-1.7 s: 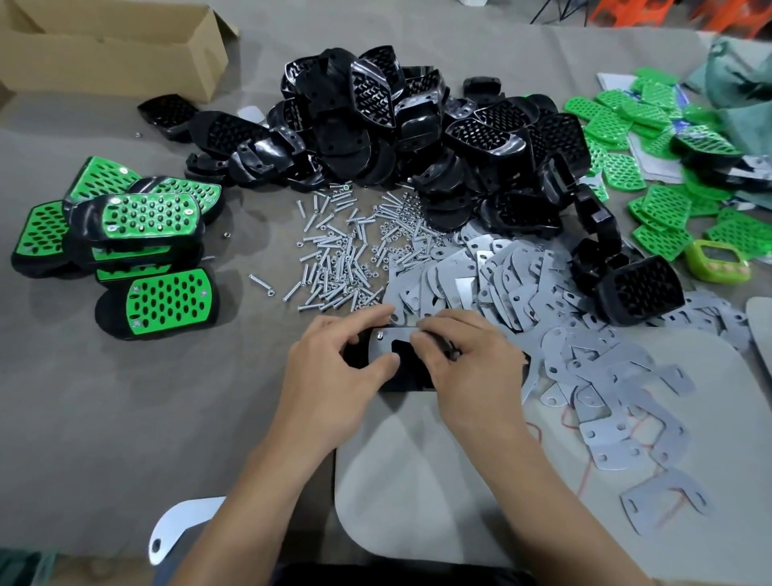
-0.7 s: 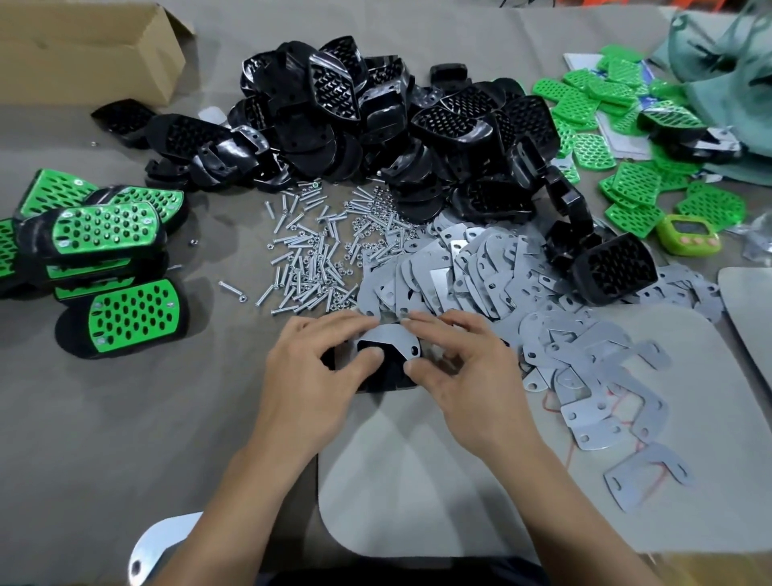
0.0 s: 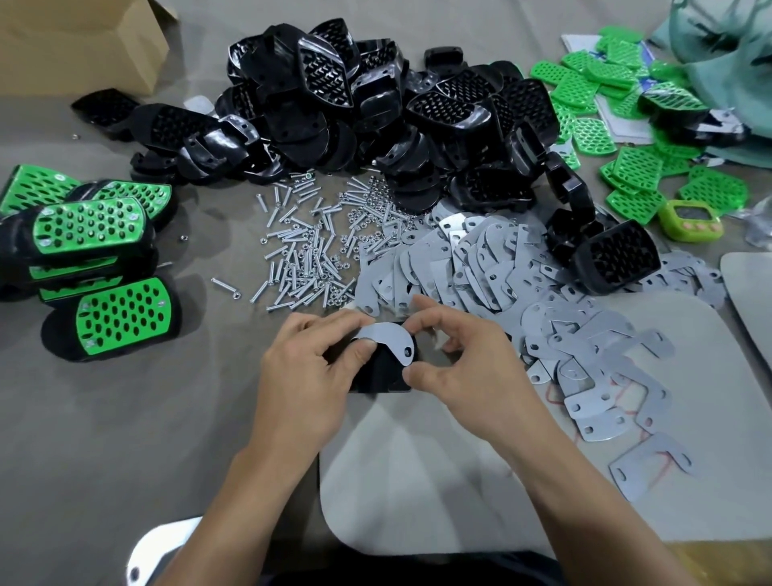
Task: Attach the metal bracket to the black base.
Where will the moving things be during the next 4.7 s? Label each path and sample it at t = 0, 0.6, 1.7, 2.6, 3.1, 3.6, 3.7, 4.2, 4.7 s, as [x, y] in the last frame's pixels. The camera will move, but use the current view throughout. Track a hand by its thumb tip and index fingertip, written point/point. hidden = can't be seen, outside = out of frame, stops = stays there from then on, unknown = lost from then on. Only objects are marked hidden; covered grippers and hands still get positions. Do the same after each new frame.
black plastic base: [379, 364] [379, 364] [364, 361] [369, 346] [371, 342] stops
left hand: [371, 339]/[368, 310] [370, 340]/[367, 309] [349, 398]/[346, 301] [357, 337]/[340, 268] [360, 330]/[348, 272] [363, 331]/[350, 277] stops
right hand: [406, 374]/[400, 338] [404, 374]/[404, 352] [408, 364]/[404, 325] [389, 329]/[411, 343] [428, 292]/[427, 302] [448, 253]/[416, 249] [468, 257]/[440, 267] [444, 230]/[452, 231] [419, 236]/[457, 235]

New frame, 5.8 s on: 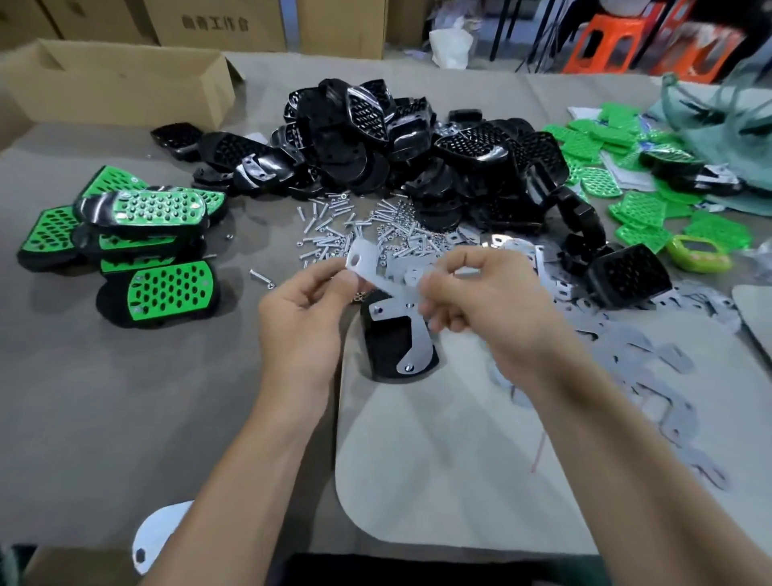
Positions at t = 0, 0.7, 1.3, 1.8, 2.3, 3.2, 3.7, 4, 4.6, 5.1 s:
black plastic base: [398, 335] [398, 335] [398, 338] [399, 337] [386, 307] [399, 350] [399, 352] [401, 355] stops
grey metal bracket: [420, 331] [420, 331] [420, 334] [419, 333] [403, 303] [418, 350] [419, 351] [422, 356] stops
grey metal bracket: [384, 277] [381, 339] [385, 344] [388, 343] [379, 316] [385, 363] [385, 368] stops
left hand: [355, 278]/[358, 262] [374, 306]/[383, 287] [375, 312]/[390, 304] [395, 304]/[382, 301] [379, 279]/[369, 278] [400, 322]/[378, 316] [395, 326]/[376, 322] stops
right hand: [419, 285]/[429, 293] [409, 351]/[414, 359] [408, 383]/[415, 360] [400, 382]/[415, 362] [387, 344]/[410, 325] [423, 369]/[415, 343] [396, 272]/[389, 269] [397, 270]/[391, 269] [465, 334]/[467, 330] [420, 321]/[420, 322]

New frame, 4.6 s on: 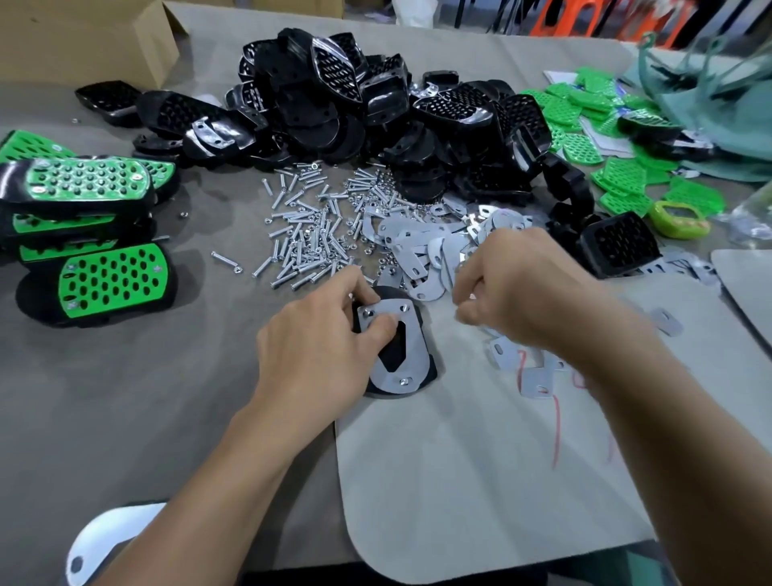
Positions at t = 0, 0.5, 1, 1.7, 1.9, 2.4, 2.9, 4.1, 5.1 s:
left hand: [385, 308]/[364, 307] [388, 310]/[365, 309] [392, 308]/[366, 306] [391, 311]/[365, 305] [388, 310]/[363, 307] [390, 309]/[362, 307] [386, 309]/[364, 312] [387, 308]/[362, 309] [371, 339]/[374, 304]
right hand: [458, 313]/[461, 309] [410, 301]/[412, 302] [400, 302]/[428, 308] [405, 301]/[419, 309] [420, 297]/[403, 307] [393, 307]/[431, 307] [446, 305]/[430, 321] [411, 253]/[385, 258] [407, 286]/[401, 295]

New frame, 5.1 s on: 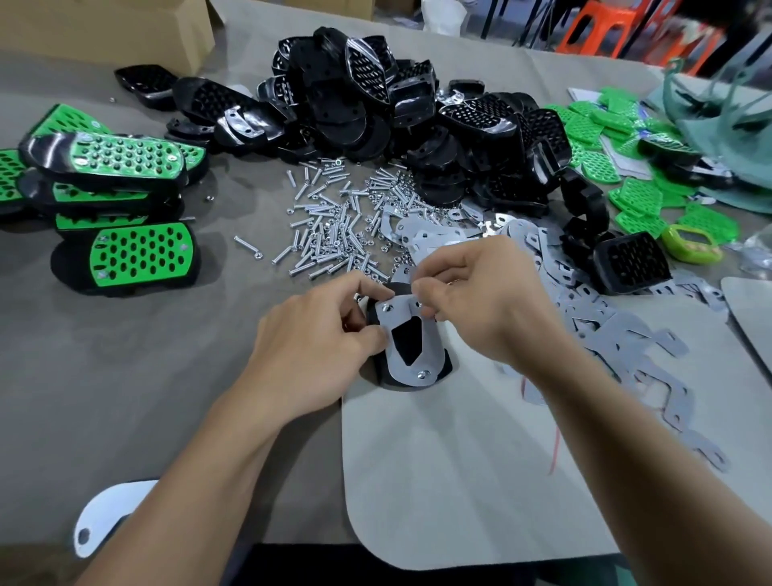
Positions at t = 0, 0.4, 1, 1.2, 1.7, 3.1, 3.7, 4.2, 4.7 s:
grey metal bracket: [431, 336] [431, 349] [432, 354] [433, 356] hidden hidden hidden hidden hidden
right hand: [421, 284]/[415, 292] [396, 292]/[382, 296] [370, 290]/[397, 316] [394, 275]/[396, 301] [424, 302]/[392, 313] [404, 306]/[388, 306] [421, 310]/[395, 317] [426, 333]/[383, 313] [421, 342]/[377, 321]

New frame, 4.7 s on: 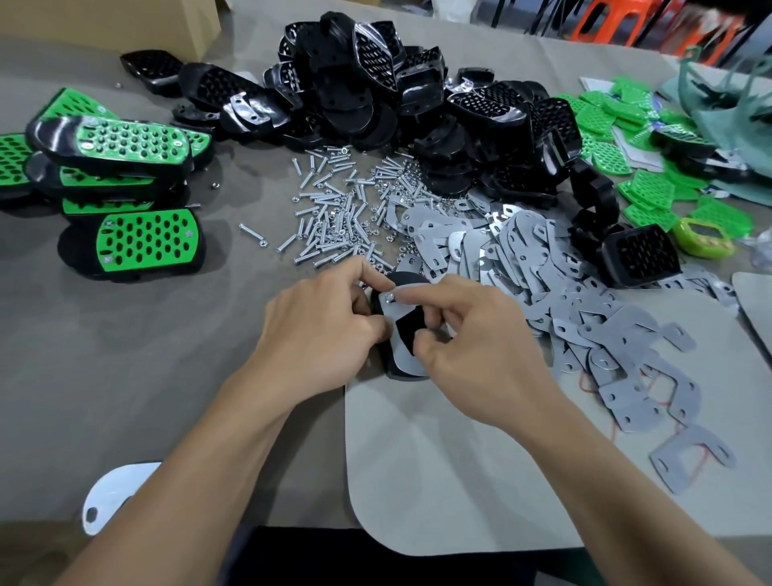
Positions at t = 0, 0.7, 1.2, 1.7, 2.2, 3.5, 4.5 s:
grey metal bracket: hidden hidden hidden hidden [435, 323] [436, 322] [436, 339]
right hand: [426, 331]/[382, 310] [379, 292]/[391, 291] [378, 286]/[407, 289] [410, 288]/[374, 280] [437, 246]/[408, 247] [392, 243]/[391, 251] [399, 291]/[396, 299]

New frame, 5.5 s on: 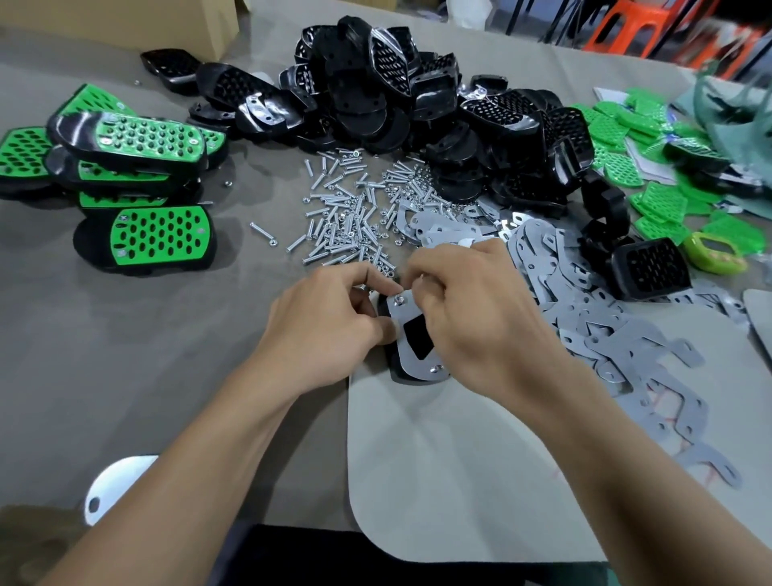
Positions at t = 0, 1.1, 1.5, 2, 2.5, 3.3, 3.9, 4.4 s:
grey metal bracket: [403, 340] [407, 346] [406, 346] [406, 345] [408, 344] [407, 344] [414, 355] [427, 351]
left hand: [399, 325]/[398, 292] [403, 327]/[398, 300] [403, 328]/[399, 299] [404, 328]/[400, 299] [402, 331]/[403, 292] [409, 332]/[407, 291] [421, 387]/[481, 307] [448, 365]/[465, 308]
right hand: [433, 278]/[418, 304] [429, 326]/[384, 294] [424, 323]/[381, 297] [430, 325]/[398, 314] [423, 238]/[416, 249] [400, 237]/[399, 247] [486, 370]/[483, 381] [492, 385]/[485, 390]

